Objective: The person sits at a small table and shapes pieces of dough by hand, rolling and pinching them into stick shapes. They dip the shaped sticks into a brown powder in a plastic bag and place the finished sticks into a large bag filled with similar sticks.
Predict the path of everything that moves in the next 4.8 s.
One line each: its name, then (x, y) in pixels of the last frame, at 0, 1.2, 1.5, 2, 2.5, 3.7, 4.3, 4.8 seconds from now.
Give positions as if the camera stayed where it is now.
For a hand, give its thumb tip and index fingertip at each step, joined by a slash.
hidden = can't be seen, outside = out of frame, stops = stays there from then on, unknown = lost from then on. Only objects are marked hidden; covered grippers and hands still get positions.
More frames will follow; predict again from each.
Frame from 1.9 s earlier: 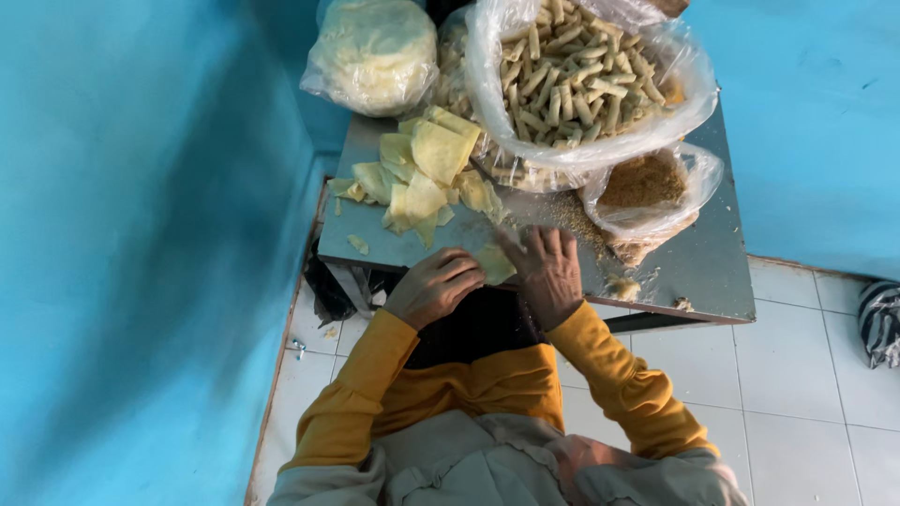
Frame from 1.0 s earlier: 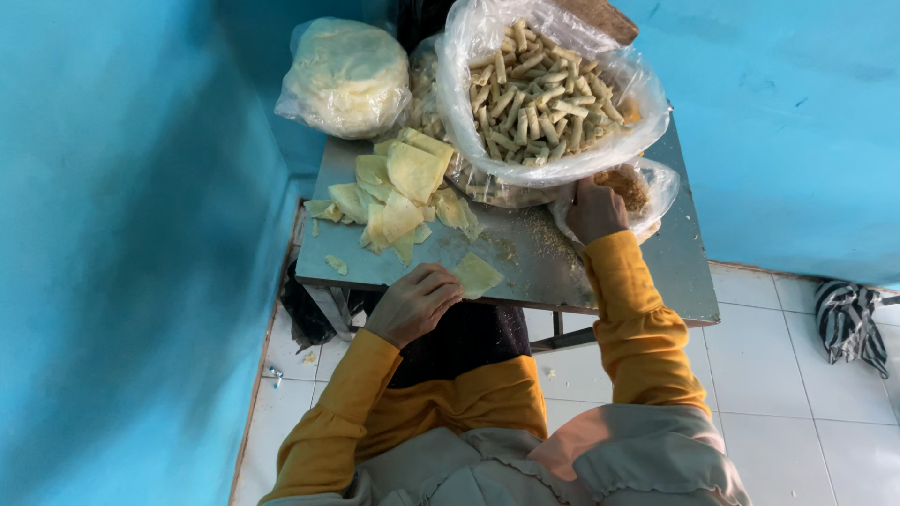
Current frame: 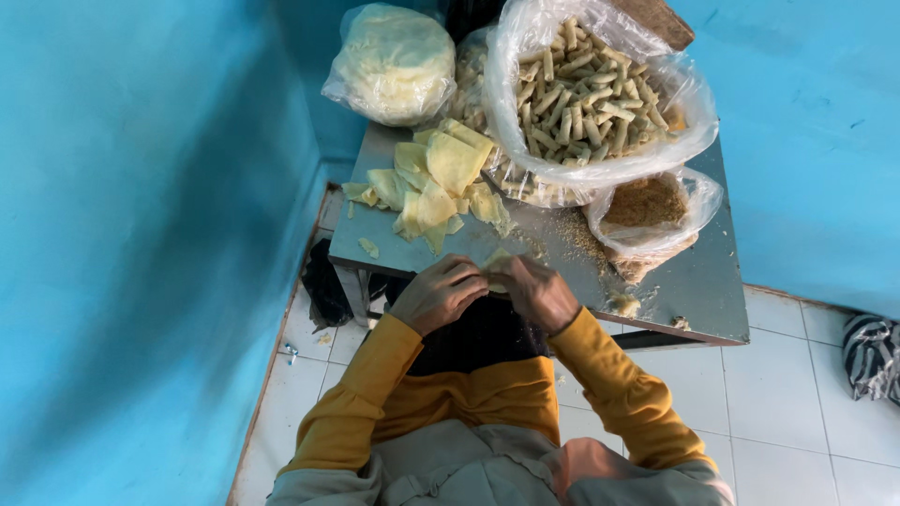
thin yellow dough wrapper: (496, 267) (426, 191) (419, 178) (385, 151) (385, 122) (384, 133) (376, 171) (365, 174)
left hand: (483, 293)/(482, 283) (405, 220)/(413, 202) (400, 209)/(404, 186) (368, 176)/(383, 162) (378, 149)/(386, 133) (401, 154)/(383, 91) (384, 190)/(366, 134) (372, 193)/(355, 140)
right hand: (497, 276)/(496, 267) (458, 206)/(445, 176) (446, 200)/(436, 157) (397, 181)/(396, 127) (405, 130)/(390, 74) (410, 162)/(397, 115) (414, 424)/(405, 440) (402, 451)/(397, 463)

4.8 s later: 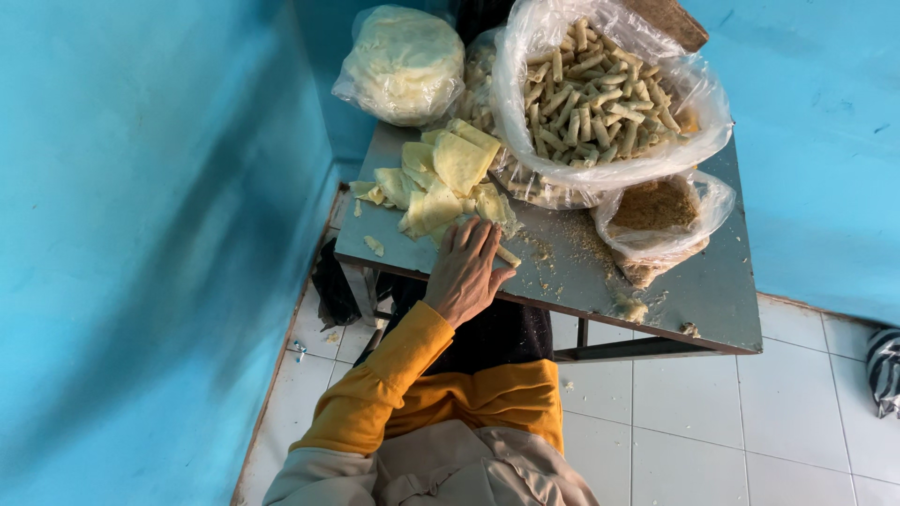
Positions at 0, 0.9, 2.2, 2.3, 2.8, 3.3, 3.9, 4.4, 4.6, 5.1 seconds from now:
thin yellow dough wrapper: (505, 256) (520, 243) (479, 232) (483, 206) hidden hidden hidden hidden hidden hidden
thin pale dough wrapper: hidden hidden hidden hidden hidden (423, 122) (477, 179) (490, 205) (497, 190) (499, 238)
white plastic bowl of paste: hidden (695, 498) (707, 236) stops
left hand: (513, 273)/(493, 225) (528, 257)/(508, 210) (470, 240)/(472, 214) (472, 215)/(476, 188) (404, 115)/(408, 86) (404, 93)/(399, 76) (473, 173)/(465, 151) (483, 184)/(482, 177) (488, 192)/(492, 181) (484, 255)/(481, 233)
right hand: (535, 493)/(530, 503) (653, 490)/(650, 494) (603, 241)/(590, 227) (523, 225)/(532, 193) (628, 17)/outside (433, 107)/(442, 51) (488, 197)/(506, 151) (515, 182)/(520, 143) (529, 179)/(532, 144) (632, 303)/(615, 270)

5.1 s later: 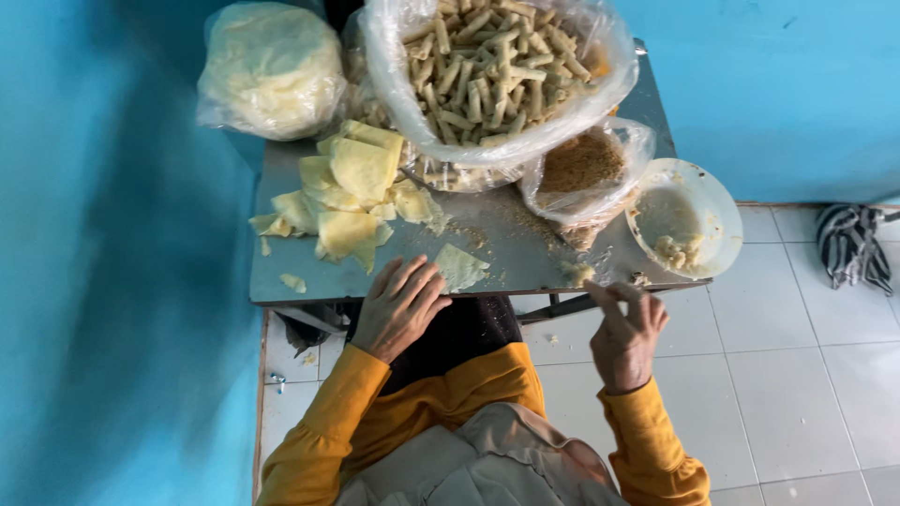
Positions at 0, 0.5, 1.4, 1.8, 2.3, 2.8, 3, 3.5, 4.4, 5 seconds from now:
thin pale dough wrapper: (460, 267) (448, 252) (445, 241) (443, 239) (443, 239) (443, 239) (443, 239) (437, 229) stops
left hand: (448, 299)/(439, 278) (431, 282)/(430, 259) (431, 272)/(431, 253) (418, 257)/(411, 247) (407, 250)/(399, 243) (399, 249)/(386, 244) (407, 243)/(395, 238) (409, 239)/(401, 238) (416, 248)/(424, 236) (422, 248)/(424, 235)
right hand: (614, 310)/(588, 284) (569, 277)/(543, 266) (462, 264)/(443, 245) (576, 141)/(562, 135) (537, 122)/(539, 90) (528, 135)/(532, 117) (509, 161)/(524, 145) (462, 227)/(450, 223) (438, 241)/(432, 222) (441, 234)/(435, 216)

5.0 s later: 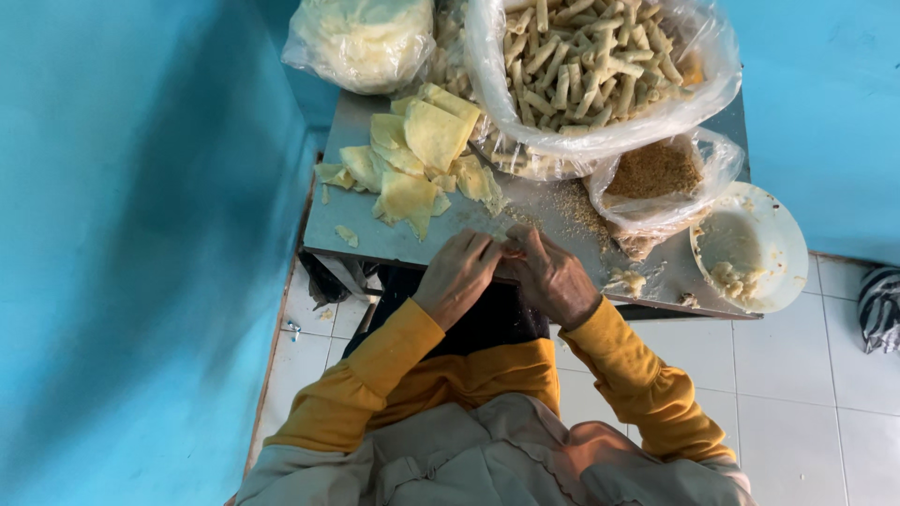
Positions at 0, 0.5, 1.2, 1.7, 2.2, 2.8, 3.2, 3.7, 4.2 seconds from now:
thin pale dough wrapper: (503, 245) (502, 235) (498, 222) (499, 246) (498, 224) hidden hidden hidden hidden
thin yellow dough wrapper: hidden hidden hidden hidden hidden hidden (431, 202) (490, 224) (507, 226)
torn pale dough wrapper piece: hidden hidden hidden hidden hidden hidden (424, 201) (480, 212) (459, 218)
left hand: (488, 265)/(493, 252) (482, 251)/(490, 241) (478, 248)/(486, 238) (481, 268)/(486, 243) (427, 204)/(414, 169) (392, 186)/(388, 177) (416, 196)/(405, 173) (479, 214)/(469, 181) (452, 206)/(457, 182)
right hand: (516, 257)/(516, 238) (514, 241)/(512, 225) (511, 233)/(505, 210) (521, 258)/(513, 227) (525, 231)/(517, 183) (458, 168)/(460, 126) (451, 190)/(468, 125) (510, 218)/(518, 174) (525, 229)/(534, 190)

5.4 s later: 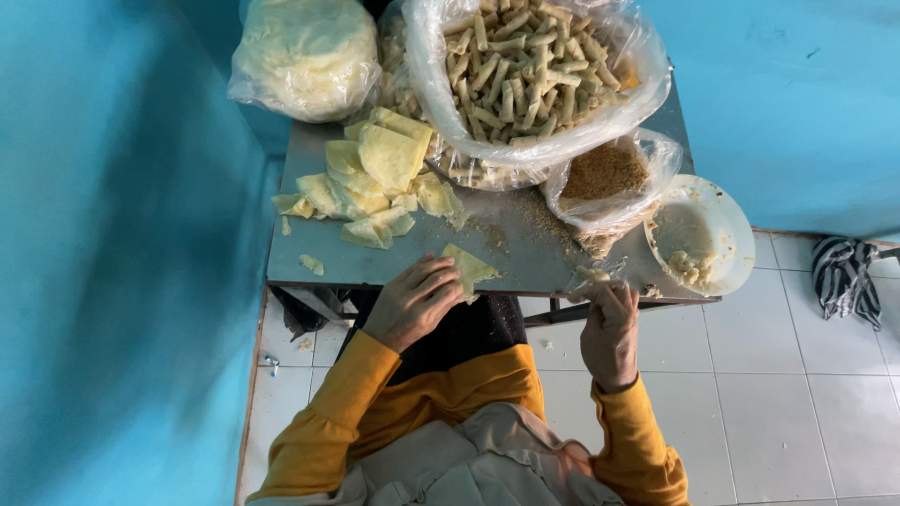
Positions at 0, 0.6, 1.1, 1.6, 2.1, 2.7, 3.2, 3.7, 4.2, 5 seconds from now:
thin yellow dough wrapper: (470, 268) (455, 264) (464, 268) (463, 262) (459, 254) (454, 254) (457, 260) (455, 260) (457, 257) (444, 263)
left hand: (459, 298)/(456, 286) (437, 287)/(440, 276) (442, 287)/(445, 280) (438, 282)/(439, 274) (435, 275)/(435, 268) (434, 276)/(436, 271) (437, 291)/(443, 272) (449, 288)/(443, 272) (451, 279)/(443, 273) (448, 288)/(440, 273)
right hand: (595, 307)/(568, 294) (483, 256)/(453, 225) (549, 247)/(516, 247) (570, 171)/(583, 158) (515, 212)/(521, 199) (489, 253)/(479, 238) (495, 258)/(483, 226) (490, 269)/(477, 222) (492, 263)/(483, 228) (475, 264)/(458, 228)

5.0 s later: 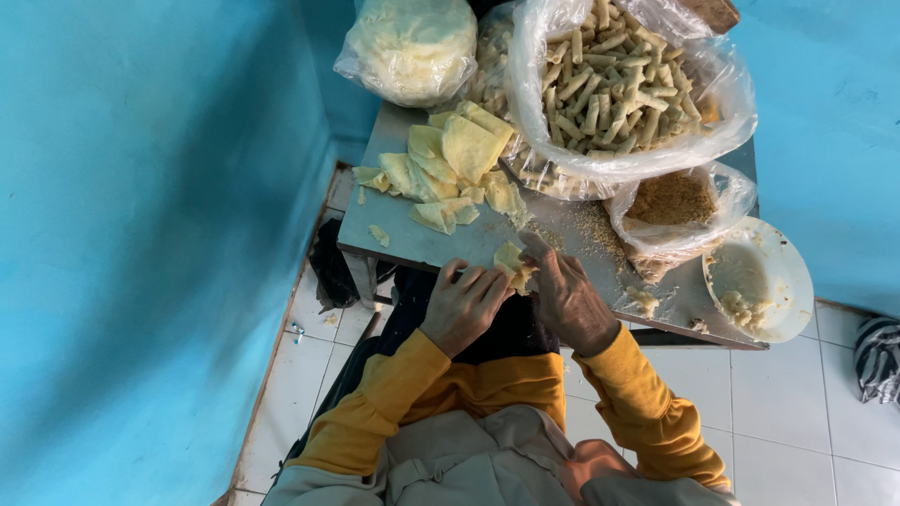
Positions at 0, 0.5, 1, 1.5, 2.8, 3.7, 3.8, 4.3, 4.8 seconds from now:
torn pale dough wrapper piece: (446, 214) (446, 214) (446, 214) (446, 214) (446, 214) (446, 214) (446, 214) (463, 223) (462, 219)
left hand: (509, 291)/(505, 276) (511, 286)/(506, 273) (509, 270)/(513, 260) (511, 283)/(513, 271) (501, 288)/(508, 273) (514, 273)/(499, 245) (515, 265)/(494, 217) (469, 236)/(464, 203) (463, 230)/(455, 199)
right hand: (539, 273)/(536, 235) (530, 268)/(526, 227) (525, 264)/(526, 214) (531, 277)/(529, 237) (534, 282)/(537, 250) (551, 288)/(540, 238) (559, 278)/(547, 229) (644, 143)/(638, 87) (485, 169)/(491, 118)

